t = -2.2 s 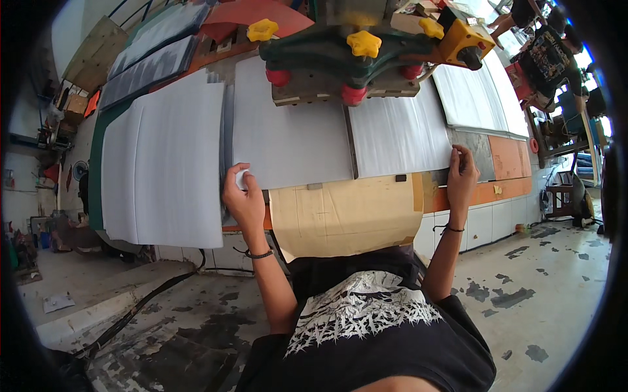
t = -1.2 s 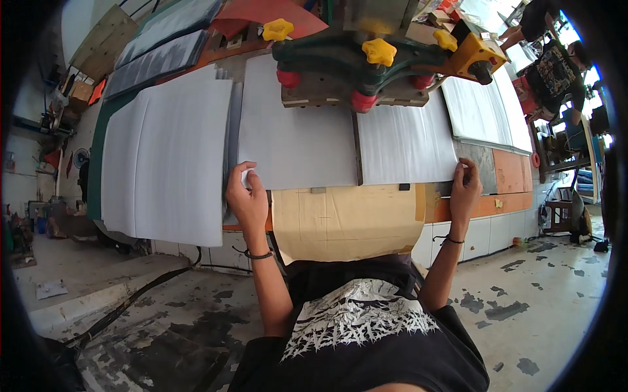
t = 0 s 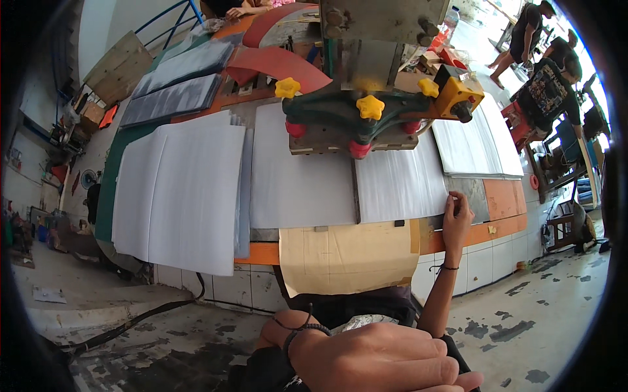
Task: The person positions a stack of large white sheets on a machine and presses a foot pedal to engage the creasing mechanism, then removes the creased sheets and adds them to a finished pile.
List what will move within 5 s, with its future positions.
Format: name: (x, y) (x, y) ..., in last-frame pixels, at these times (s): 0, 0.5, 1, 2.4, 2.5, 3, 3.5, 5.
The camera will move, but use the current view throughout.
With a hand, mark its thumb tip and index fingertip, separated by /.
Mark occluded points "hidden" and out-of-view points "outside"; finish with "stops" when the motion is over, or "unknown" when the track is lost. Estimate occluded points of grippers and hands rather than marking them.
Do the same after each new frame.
left hand: (484, 376)/outside (473, 390)/outside (468, 384)/outside (313, 231)/(306, 213) stops

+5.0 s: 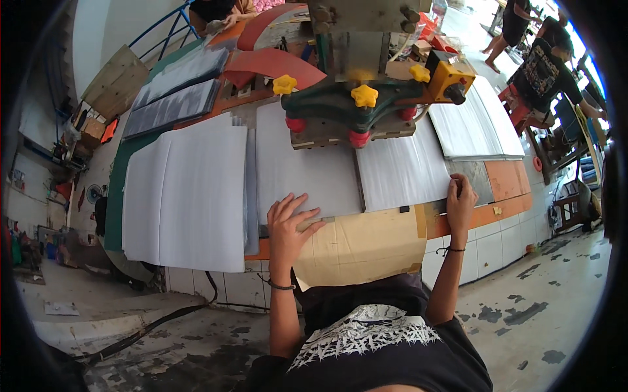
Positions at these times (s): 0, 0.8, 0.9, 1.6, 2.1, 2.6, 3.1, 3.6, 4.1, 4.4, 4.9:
left hand: (322, 223)/(316, 210) (292, 218)/(287, 210) stops

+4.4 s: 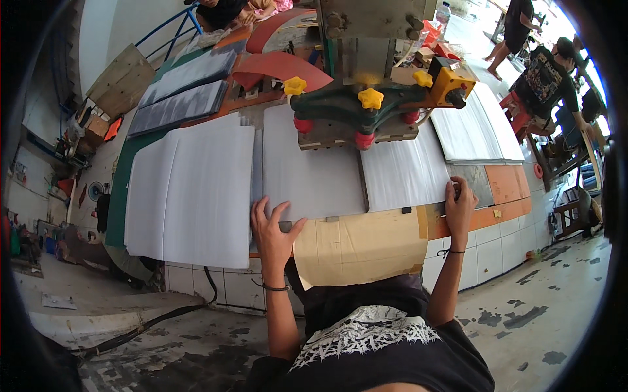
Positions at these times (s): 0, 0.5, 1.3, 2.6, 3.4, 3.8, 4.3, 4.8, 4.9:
white plastic-sleeved sheet set with center seam: (360, 157) (360, 157) (360, 157) (360, 157) (360, 155) (357, 150) (437, 125) (471, 129) (472, 131)
left hand: (303, 220)/(285, 203) (303, 218)/(270, 196) (305, 220)/(273, 197) (302, 218)/(280, 204) (304, 218)/(284, 204) (306, 221)/(282, 204) (306, 220)/(282, 203) (293, 218)/(279, 208) (293, 218)/(279, 209)
right hand: (450, 184)/(453, 180) (450, 185)/(453, 180) (450, 185)/(452, 180) (448, 184)/(451, 179) (429, 180)/(437, 175) (435, 167)/(432, 164) (502, 137)/(496, 133) (513, 151)/(517, 155) (512, 151)/(517, 155)

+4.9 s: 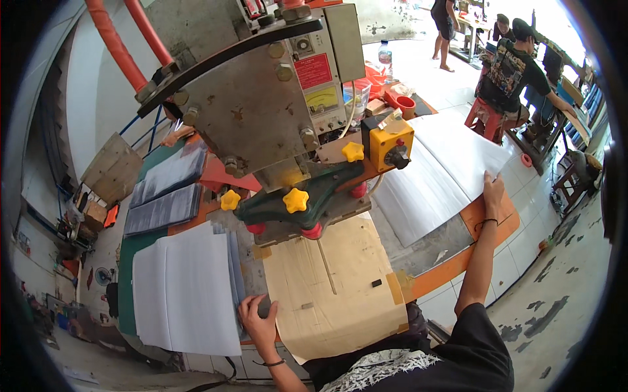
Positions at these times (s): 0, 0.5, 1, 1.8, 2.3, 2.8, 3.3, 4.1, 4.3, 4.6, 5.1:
white plastic-sleeved sheet set with center seam: (441, 168) (453, 152) (453, 151) (446, 155) stops
left hand: (277, 304)/(264, 298) (278, 303)/(265, 296) (277, 302)/(264, 294) (289, 320)/(281, 317) (241, 332)/(224, 325) (211, 324)/(211, 324) (208, 302)/(207, 298) (222, 303)/(215, 298) (220, 304)/(214, 299) (228, 307)/(221, 301) (217, 308)/(214, 296)
right hand: (486, 170)/(494, 170) (494, 165)/(505, 167) (489, 165)/(503, 162) (469, 214)/(483, 205) unknown

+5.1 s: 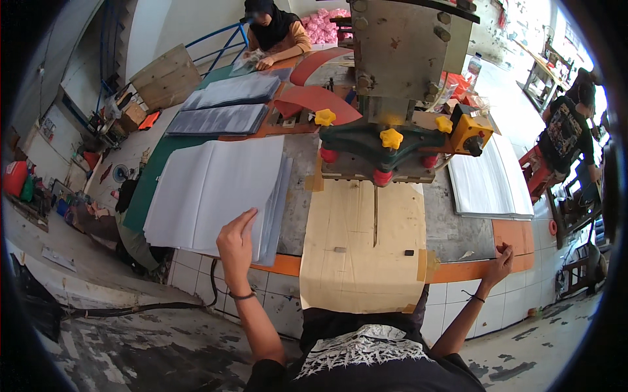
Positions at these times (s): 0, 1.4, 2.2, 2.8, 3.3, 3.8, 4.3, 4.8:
white plastic-sleeved sheet set with center seam: (201, 194) (265, 249) (341, 239) (374, 192) (372, 197) stops
left hand: (249, 224)/(252, 211) (201, 293)/(200, 288) (265, 268)/(252, 251) (288, 218)/(284, 206) (288, 227)/(286, 220) (288, 227)/(281, 216) stops
right hand: (510, 247)/(501, 245) (346, 280)/(345, 272) (421, 263)/(419, 252) (455, 227)/(460, 211) (453, 223)/(457, 213) (454, 233)/(458, 225) stops

